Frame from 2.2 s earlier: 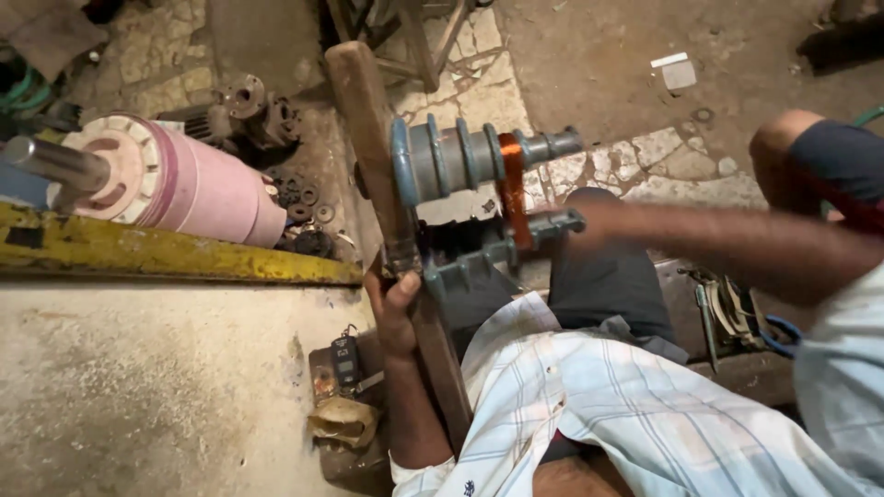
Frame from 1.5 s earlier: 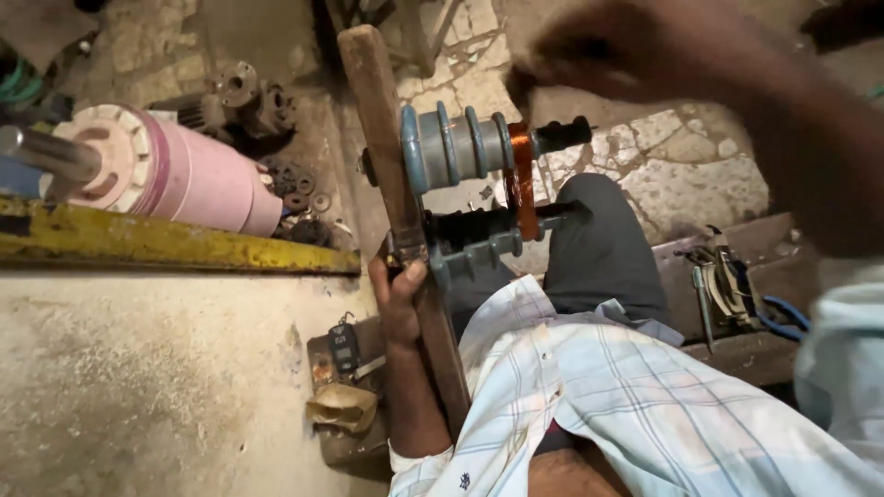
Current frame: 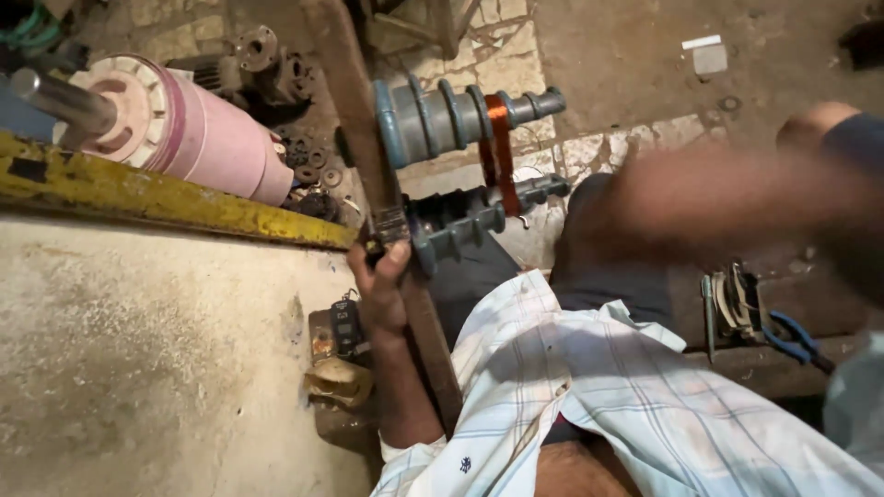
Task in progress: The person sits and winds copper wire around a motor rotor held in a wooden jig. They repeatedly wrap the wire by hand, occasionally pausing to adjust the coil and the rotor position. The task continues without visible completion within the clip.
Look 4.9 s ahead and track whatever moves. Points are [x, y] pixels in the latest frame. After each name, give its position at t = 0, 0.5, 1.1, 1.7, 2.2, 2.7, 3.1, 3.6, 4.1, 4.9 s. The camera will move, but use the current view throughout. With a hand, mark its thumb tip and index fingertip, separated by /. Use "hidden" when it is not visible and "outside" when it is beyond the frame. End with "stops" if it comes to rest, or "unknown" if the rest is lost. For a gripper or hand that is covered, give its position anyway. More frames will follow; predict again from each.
wooden winding jig with stepped blue formers and copper coil: [396, 191] [413, 194] [426, 200] [426, 200] [414, 194] [418, 195] [412, 191] [425, 190] [422, 191] [425, 181]
small brown wire guide tube: [569, 257] [564, 181] [511, 55] [523, 58] [535, 61] [548, 64] [563, 151] [566, 119] [577, 166] [569, 310]
left hand: [400, 250]/[396, 227] [416, 252]/[415, 224] [422, 265]/[414, 220] [421, 264]/[403, 221] [411, 254]/[392, 220] [414, 256]/[403, 220] [413, 251]/[400, 214] [421, 249]/[412, 212] [420, 248]/[405, 213] [421, 239]/[415, 209]
right hand: [593, 244]/[589, 239] [583, 197]/[573, 193] [533, 105]/[538, 105] [517, 180]/[520, 185] [537, 233]/[514, 218] [560, 76]/[560, 75] [570, 176]/[562, 165] [587, 143]/[603, 145] [597, 185]/[594, 182] [586, 263]/[592, 263]

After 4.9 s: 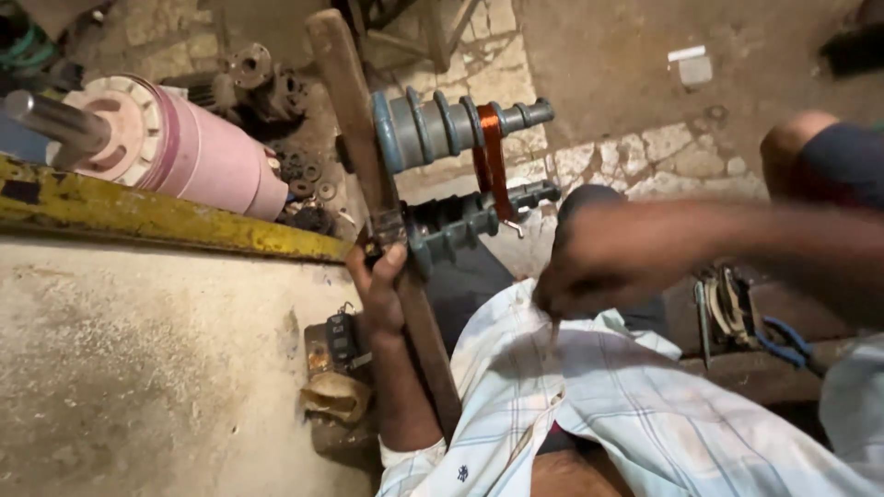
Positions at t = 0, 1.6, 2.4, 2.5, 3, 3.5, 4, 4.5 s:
wooden winding jig with stepped blue formers and copper coil: [396, 193] [391, 196] [400, 182] [397, 190] [387, 210] [385, 218] [378, 229] [374, 218]
small brown wire guide tube: [551, 312] [517, 246] [519, 135] [521, 150] [494, 104] [460, 47] [491, 170] [521, 284]
left hand: [397, 253]/[389, 222] [394, 258]/[378, 222] [405, 255]/[398, 226] [396, 248]/[397, 226] [385, 277]/[375, 240] [386, 287]/[363, 239] [384, 300]/[355, 242] [384, 285]/[371, 231]
right hand: [563, 264]/[569, 262] [516, 227]/[508, 224] [537, 148]/[517, 135] [535, 140]/[515, 130] [513, 36]/[482, 27] [475, 51]/[485, 41] [528, 162]/[511, 152] [506, 277]/[495, 294]

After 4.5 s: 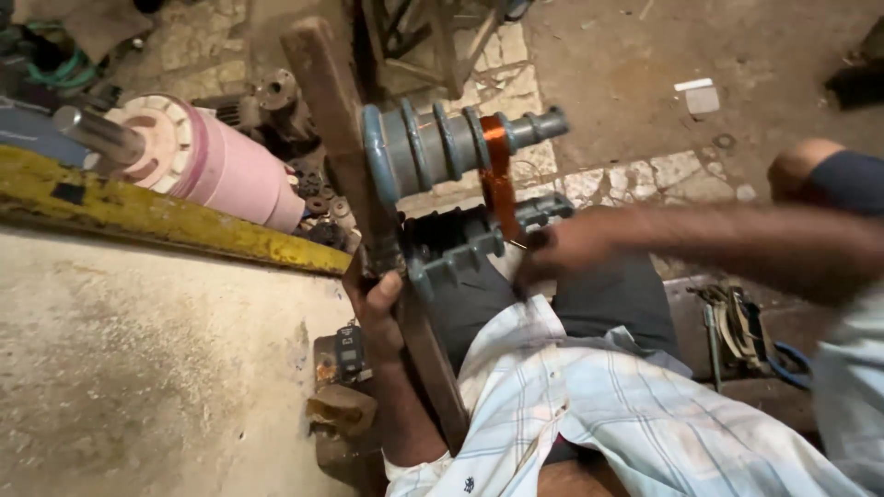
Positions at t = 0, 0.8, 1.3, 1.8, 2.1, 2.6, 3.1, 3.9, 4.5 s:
wooden winding jig with stepped blue formers and copper coil: [388, 218] [398, 220] [388, 215] [391, 207] [382, 208] [404, 211] [407, 212] [419, 211] [418, 223]
small brown wire guide tube: [522, 286] [533, 310] [539, 324] [556, 204] [534, 309] [558, 291] [540, 79] [552, 135] hidden
left hand: [393, 280]/[384, 231] [401, 283]/[401, 236] [390, 273]/[385, 232] [387, 273]/[367, 237] [383, 268]/[376, 226] [399, 266]/[388, 227] [405, 276]/[384, 234] [411, 274]/[391, 236] [415, 284]/[403, 222]
right hand: [509, 279]/[498, 294] [491, 176]/[507, 170] [560, 272]/[554, 278] [575, 213]/[561, 210] [553, 299]/[549, 298] [571, 277]/[554, 268] [575, 134]/[567, 131] [605, 207]/[597, 194] [516, 188]/[520, 190]

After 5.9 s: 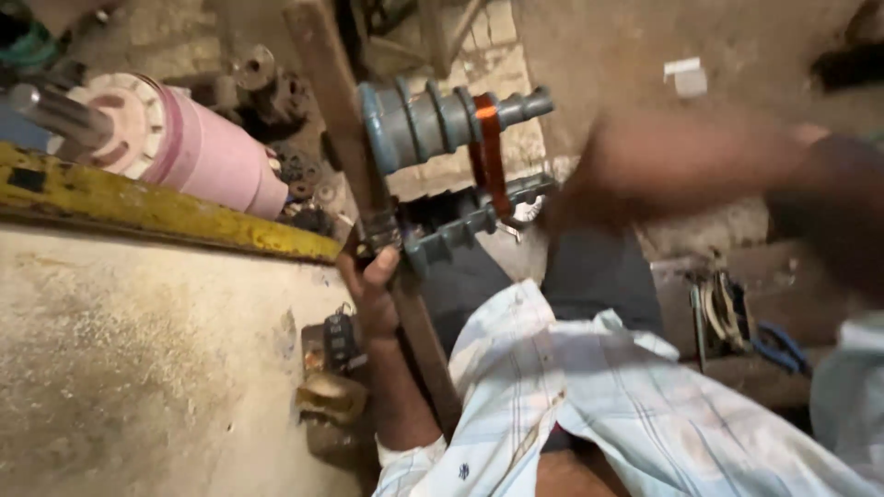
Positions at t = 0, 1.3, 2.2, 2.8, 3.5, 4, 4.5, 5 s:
wooden winding jig with stepped blue formers and copper coil: [387, 192] [371, 200] [397, 196] [414, 194] [402, 183] [402, 188] [406, 190] [412, 186]
small brown wire guide tube: [544, 225] [558, 311] [552, 86] [511, 1] [529, 286] [545, 319] [550, 246] [550, 108]
left hand: [387, 255]/[384, 220] [378, 256]/[377, 224] [393, 251]/[399, 225] [414, 252]/[413, 220] [401, 240]/[401, 218] [401, 242]/[402, 223] [402, 248]/[396, 220] [411, 242]/[400, 211]
right hand: [562, 218]/[560, 216] [579, 287]/[570, 286] [585, 127]/[559, 113] [537, 43]/[522, 42] [523, 267]/[518, 268] [564, 298]/[553, 303] [577, 242]/[559, 242] [586, 154]/[554, 150]

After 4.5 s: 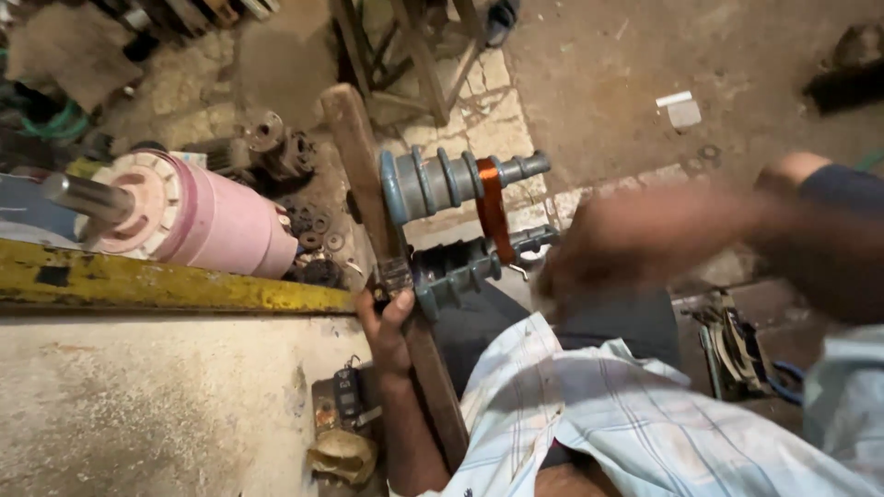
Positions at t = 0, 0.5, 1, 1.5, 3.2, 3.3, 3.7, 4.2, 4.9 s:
wooden winding jig with stepped blue formers and copper coil: [403, 242] [409, 238] [417, 244] [418, 245] [417, 241] [407, 241] [406, 217] [408, 231] [412, 238]
small brown wire guide tube: [543, 295] [535, 162] [513, 113] [504, 118] hidden [504, 287] [549, 327] [519, 294] [554, 212]
left hand: [401, 298]/[395, 269] [410, 293]/[399, 261] [417, 299]/[401, 262] [419, 301]/[408, 269] [417, 298]/[400, 263] [408, 294]/[400, 268] [406, 274]/[410, 257] [407, 289]/[391, 252] [412, 292]/[412, 271]
right hand: [569, 291]/[551, 291] [572, 204]/[542, 200] [556, 114]/[542, 113] [527, 126]/[507, 110] [512, 174]/[499, 188] [516, 250]/[500, 254] [588, 324]/[553, 307] [529, 280]/[517, 278] [570, 215]/[549, 211]

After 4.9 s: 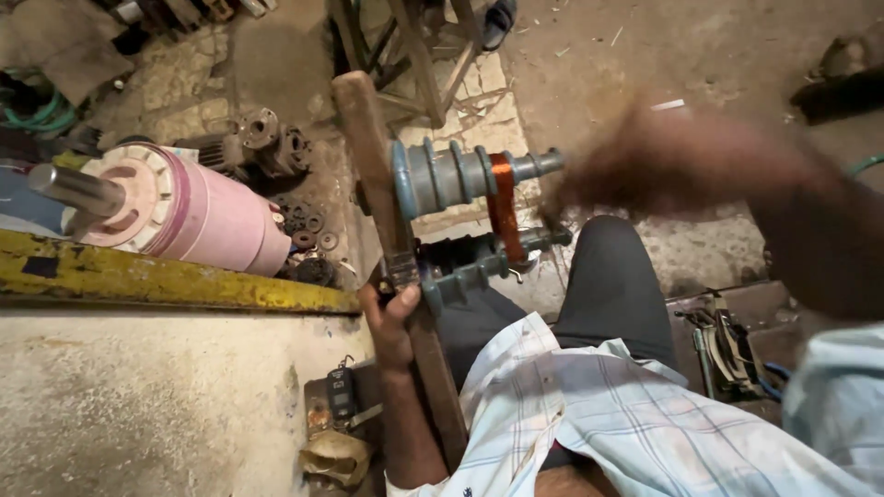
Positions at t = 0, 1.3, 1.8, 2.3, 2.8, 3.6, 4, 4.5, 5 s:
wooden winding jig with stepped blue formers and copper coil: [412, 236] [409, 232] [409, 236] [418, 234] [429, 241] [425, 231] [429, 232] [430, 229] [436, 229]
small brown wire guide tube: [552, 213] [516, 303] hidden hidden hidden [509, 310] stops
left hand: [411, 289]/[411, 269] [411, 289]/[408, 258] [412, 292]/[401, 258] [416, 291]/[406, 252] [426, 297]/[416, 259] [425, 284]/[431, 270] [427, 283]/[434, 265] [426, 281]/[430, 265] [436, 278]/[441, 269]
right hand: [568, 215]/[547, 212] [541, 296]/[527, 304] [534, 267]/[507, 263] [517, 211]/[490, 192] [533, 166]/[535, 163] [531, 305]/[512, 306] stops

